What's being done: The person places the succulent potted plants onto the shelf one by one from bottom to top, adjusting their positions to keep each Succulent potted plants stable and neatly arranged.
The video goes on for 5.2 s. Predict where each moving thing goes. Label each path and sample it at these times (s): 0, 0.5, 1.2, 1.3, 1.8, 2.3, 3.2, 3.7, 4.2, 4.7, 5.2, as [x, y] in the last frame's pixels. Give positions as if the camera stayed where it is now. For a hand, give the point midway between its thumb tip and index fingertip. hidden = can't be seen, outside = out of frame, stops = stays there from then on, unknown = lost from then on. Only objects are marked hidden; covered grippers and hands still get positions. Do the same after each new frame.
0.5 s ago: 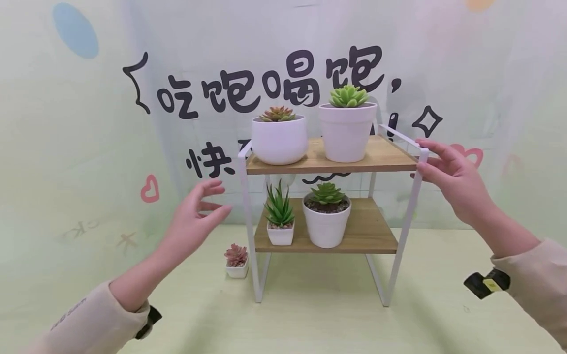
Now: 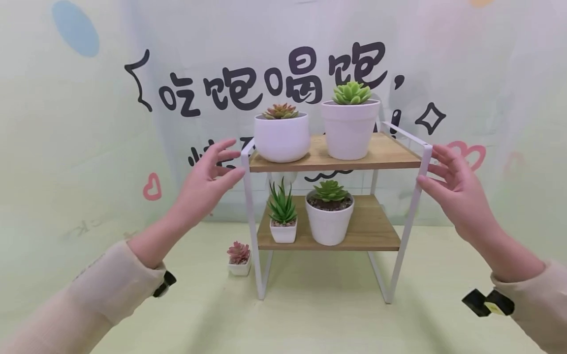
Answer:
pink succulent in small square white pot: [239, 260] [239, 260] [239, 260] [238, 259] [239, 259] [240, 260] [199, 219] [214, 218] [243, 215] [297, 204] [351, 175]
left hand: [233, 155] [217, 212] [225, 261] [226, 260] [230, 258] [228, 258] [191, 217] [203, 216] [233, 212] [288, 204] [342, 174]

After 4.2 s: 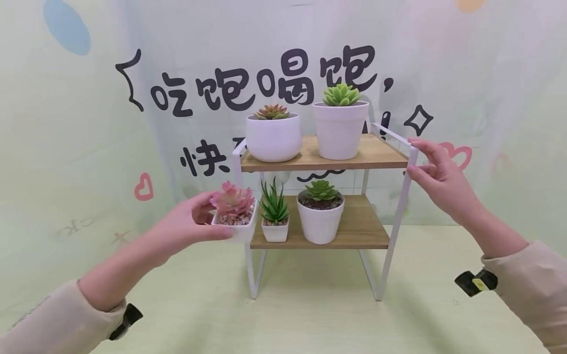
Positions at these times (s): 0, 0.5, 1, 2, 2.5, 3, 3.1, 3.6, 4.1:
pink succulent in small square white pot: [235, 213] [287, 203] [340, 175] [396, 132] [392, 133] [388, 132] stops
left hand: [225, 211] [280, 203] [332, 173] [393, 139] [389, 142] [382, 141] stops

